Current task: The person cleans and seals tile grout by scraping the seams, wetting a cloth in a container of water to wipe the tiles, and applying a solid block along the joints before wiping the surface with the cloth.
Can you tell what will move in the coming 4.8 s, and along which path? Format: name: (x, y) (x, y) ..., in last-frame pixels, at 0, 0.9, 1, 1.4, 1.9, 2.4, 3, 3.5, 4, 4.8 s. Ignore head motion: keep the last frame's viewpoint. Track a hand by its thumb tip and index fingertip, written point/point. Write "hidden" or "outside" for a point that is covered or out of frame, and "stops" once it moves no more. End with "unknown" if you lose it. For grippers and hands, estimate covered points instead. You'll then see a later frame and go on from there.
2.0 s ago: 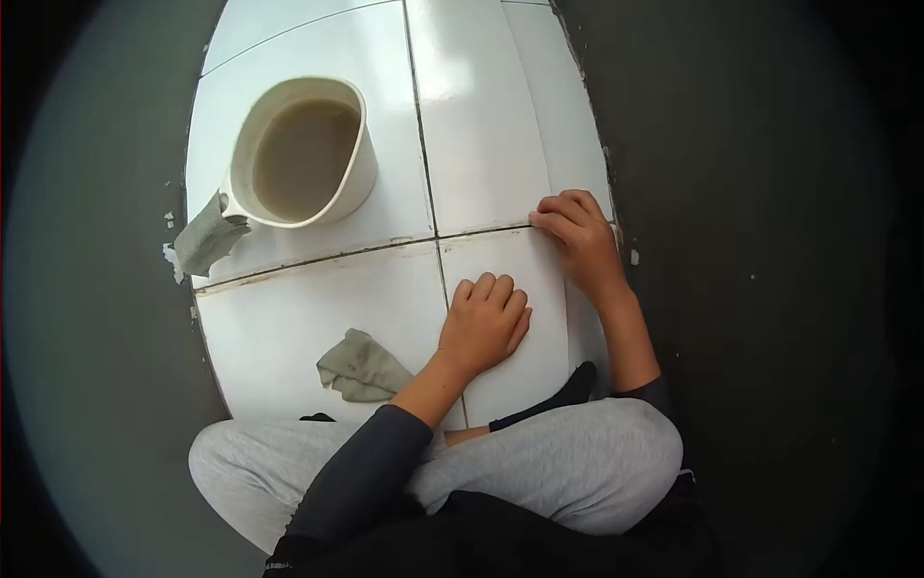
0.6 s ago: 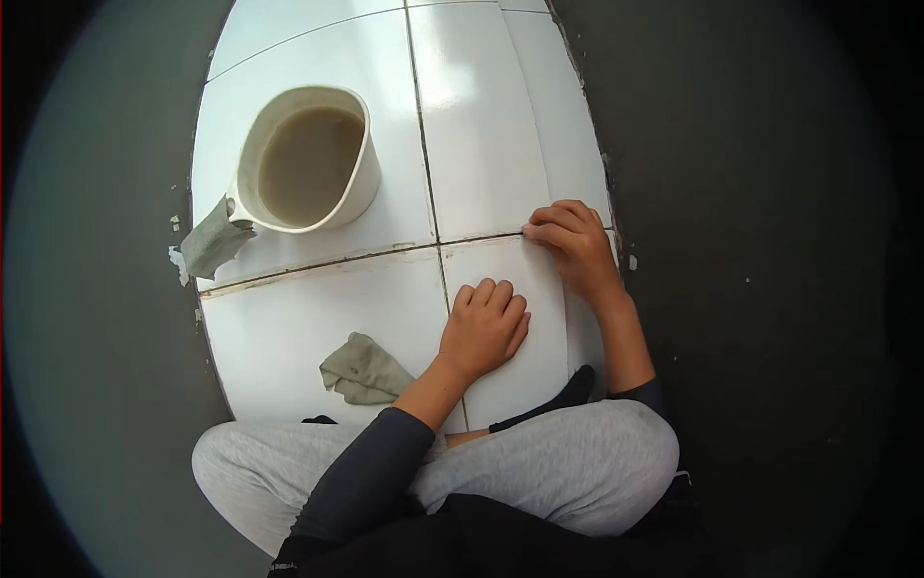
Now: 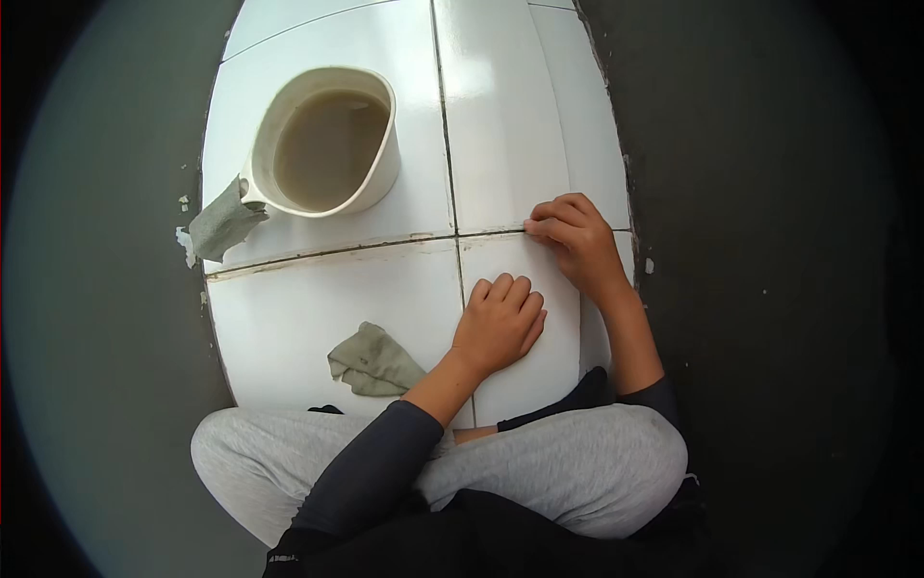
small white block: (528, 227) (498, 228) (452, 233) (456, 233) (457, 234) (516, 226) (568, 226) (661, 249) (487, 239) hidden
left hand: (539, 314)/(529, 309) (539, 314)/(532, 306) (537, 315)/(531, 304) (539, 313)/(532, 304) (537, 318)/(535, 303) (540, 314)/(530, 310) (538, 314)/(527, 311) (546, 325)/(534, 312) (367, 345)/(345, 303) (358, 273)/(351, 268)
right hand: (543, 235)/(533, 227) (512, 233)/(505, 229) (474, 239)/(463, 235) (468, 238)/(467, 236) (474, 240)/(467, 237) (535, 232)/(526, 228) (580, 232)/(571, 224) (674, 255)/(672, 210) (485, 231)/(459, 142) (334, 167)/(327, 165)

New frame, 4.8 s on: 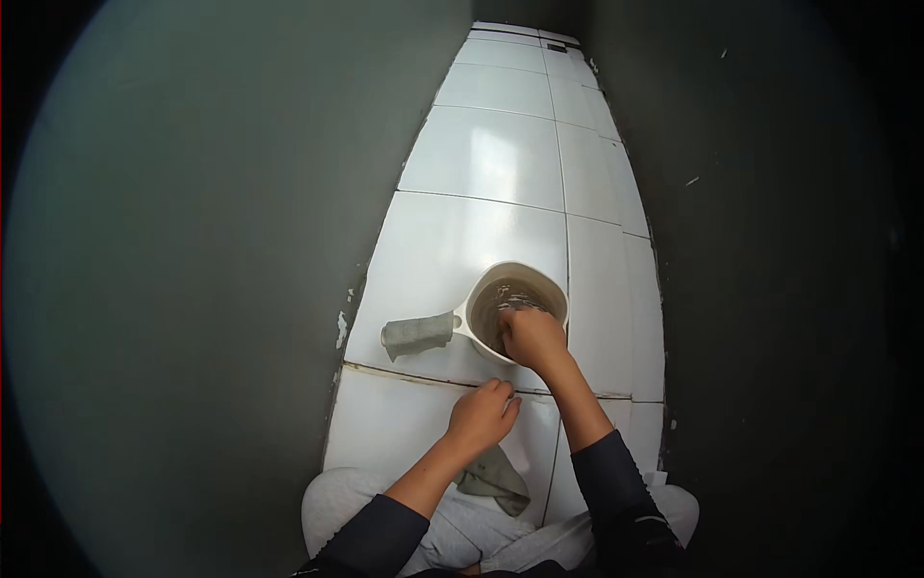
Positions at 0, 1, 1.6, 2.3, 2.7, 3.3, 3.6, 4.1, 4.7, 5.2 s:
small white block: hidden hidden hidden hidden hidden (512, 314) (497, 352) (391, 449) (366, 457) (366, 457)
crumpled gray-green cloth: (495, 478) (495, 478) (495, 478) (495, 478) (495, 478) (495, 478) (495, 478) (495, 478) (443, 458) (361, 372)
left hand: (516, 401)/(507, 397) (509, 400)/(500, 399) (511, 400)/(500, 398) (511, 400)/(501, 399) (512, 401)/(501, 399) (502, 411)/(490, 404) (434, 416)/(420, 409) (357, 407)/(354, 410) (345, 403)/(341, 409) (322, 399)/(320, 407)
right hand: (512, 330)/(505, 326) (505, 324)/(502, 325) (503, 327)/(500, 325) (504, 330)/(502, 326) (505, 333)/(498, 325) (510, 320)/(512, 300) (488, 364)/(493, 345) (392, 462)/(379, 443) (460, 495)/(433, 471) (359, 401)/(346, 374)

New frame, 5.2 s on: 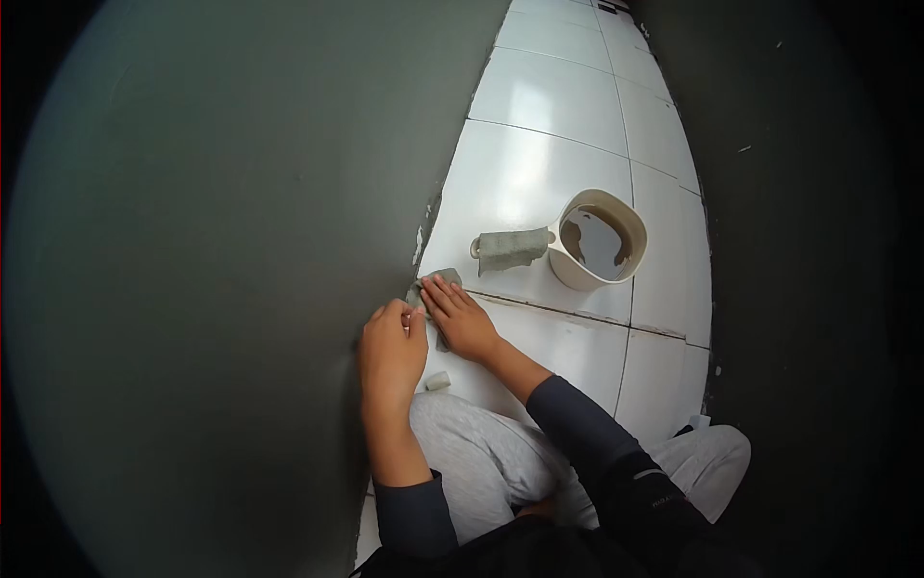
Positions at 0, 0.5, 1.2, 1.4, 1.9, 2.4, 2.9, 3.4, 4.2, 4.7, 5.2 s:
crumpled gray-green cloth: (437, 290) (443, 287) (535, 308) (563, 314) (623, 335) (659, 341) (685, 330) (632, 218) (585, 223) (582, 251) (583, 253)
left hand: (418, 308)/(410, 320) (476, 324)/(460, 325) (577, 370)/(558, 349) (597, 382)/(581, 360) (621, 403)/(608, 394) (612, 402)/(599, 396) (618, 386)/(605, 379) (612, 343)/(601, 333) (597, 291)/(596, 275) (575, 292)/(577, 283) (581, 285)/(580, 276)
right hand: (434, 321)/(422, 292) (433, 320)/(424, 287) (525, 335)/(520, 300) (549, 340)/(548, 307) (610, 352)/(617, 319) (644, 355)/(655, 323) (681, 340)/(683, 325) (644, 214)/(633, 212) (581, 242)/(584, 245) (583, 267)/(581, 245) (587, 257)/(587, 225)

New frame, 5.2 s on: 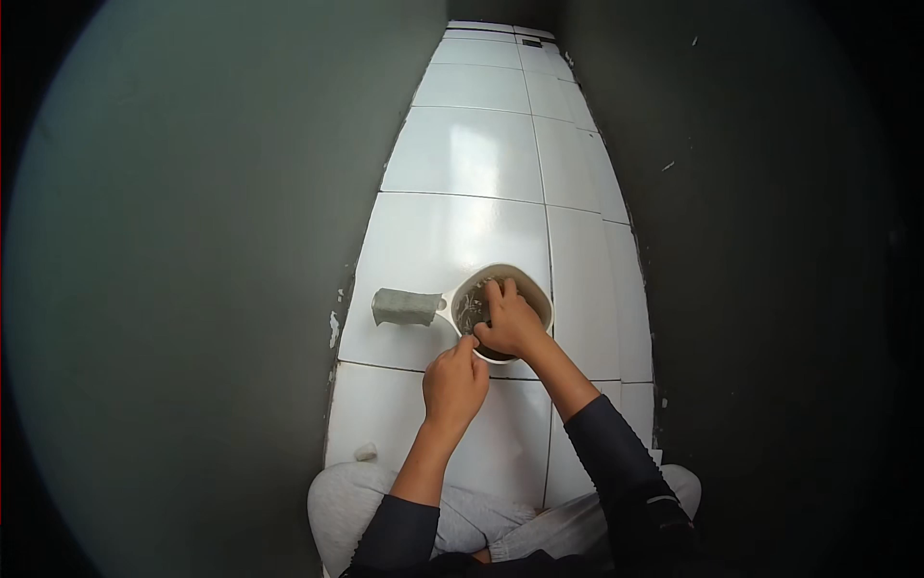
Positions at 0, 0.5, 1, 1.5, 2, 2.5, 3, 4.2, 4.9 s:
crumpled gray-green cloth: (487, 316) (491, 315) (488, 311) (481, 309) (486, 313) (482, 314) (484, 360) (357, 357) (439, 382)
left hand: (474, 354)/(474, 344) (476, 355)/(474, 346) (476, 357)/(475, 346) (474, 353)/(475, 345) (473, 352)/(473, 345) (466, 351)/(463, 348) (469, 358)/(475, 357) (303, 362)/(290, 342) (326, 358)/(317, 343)
right hand: (491, 319)/(488, 288) (493, 318)/(479, 305) (498, 324)/(480, 313) (472, 319)/(489, 313) (465, 308)/(485, 321) (468, 310)/(484, 321) (488, 377)/(496, 340) (345, 394)/(341, 362) (424, 416)/(436, 369)

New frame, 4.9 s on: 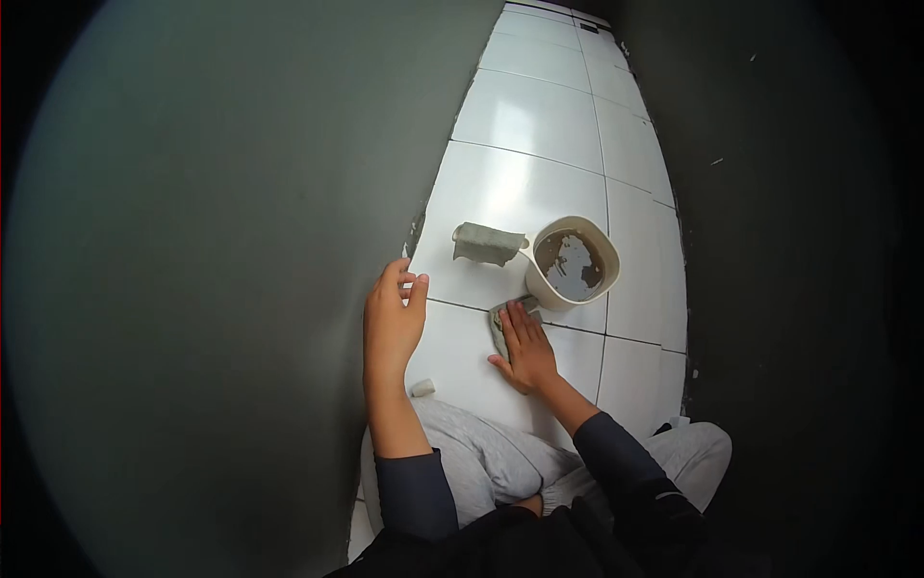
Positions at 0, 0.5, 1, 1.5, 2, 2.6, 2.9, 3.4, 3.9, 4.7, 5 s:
crumpled gray-green cloth: (507, 324) (462, 300) (552, 353) (641, 314) (620, 227) (622, 282) (616, 325) (626, 343) (651, 360) (681, 331) (642, 259)
left hand: (425, 278)/(410, 264) (468, 272)/(460, 259) (577, 313)/(573, 299) (608, 351)/(605, 338) (611, 366)/(607, 354) (610, 375)/(608, 362) (607, 379)/(605, 363) (600, 385)/(598, 372) (596, 382)/(593, 367) (586, 357)/(581, 342) (579, 338)/(577, 299)
right hand: (488, 357)/(505, 310) (424, 342)/(429, 301) (535, 380)/(537, 333) (619, 332)/(639, 304) (598, 233)/(612, 212) (592, 296)/(611, 268) (585, 342)/(610, 311) (589, 355)/(620, 327) (627, 351)/(656, 336) (690, 305)/(681, 310) (649, 242)/(655, 235)

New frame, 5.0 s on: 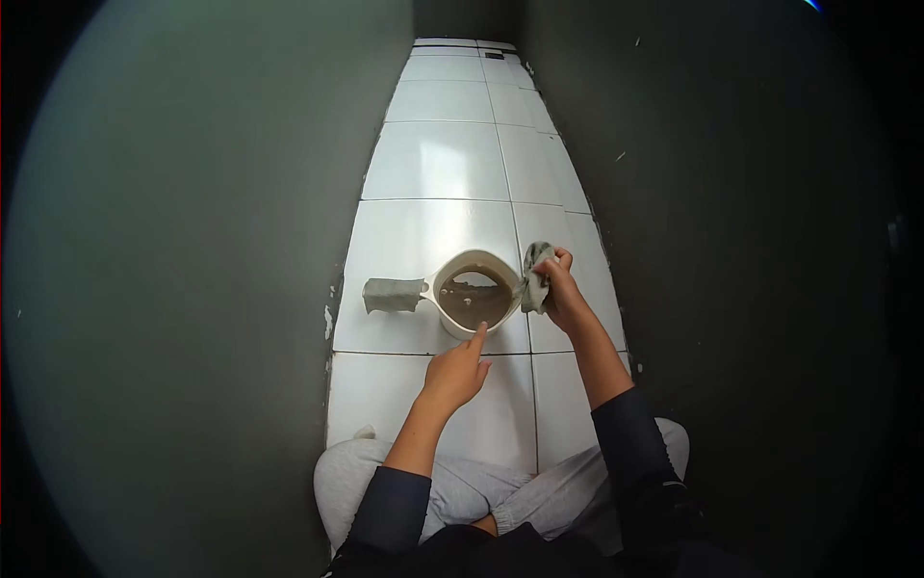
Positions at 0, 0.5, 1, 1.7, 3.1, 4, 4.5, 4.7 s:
small white block: (364, 433) (364, 433) (364, 433) hidden hidden (381, 428) (408, 390) (442, 364)
crumpled gray-green cloth: (537, 276) (469, 297) (462, 300) (459, 307) (470, 290) (457, 306) stops
left hand: (488, 364)/(480, 328) (470, 341)/(464, 322) (468, 333)/(464, 332) (454, 336)/(453, 333) (383, 446)/(348, 425) (394, 423)/(372, 417) (415, 401)/(409, 386) (452, 370)/(444, 359)
right hand: (536, 259)/(549, 249) (466, 310)/(471, 295) (470, 297)/(461, 281) (460, 316)/(453, 298) (459, 299)/(468, 279) (444, 310)/(456, 302) (442, 298)/(454, 313) (444, 303)/(453, 319)

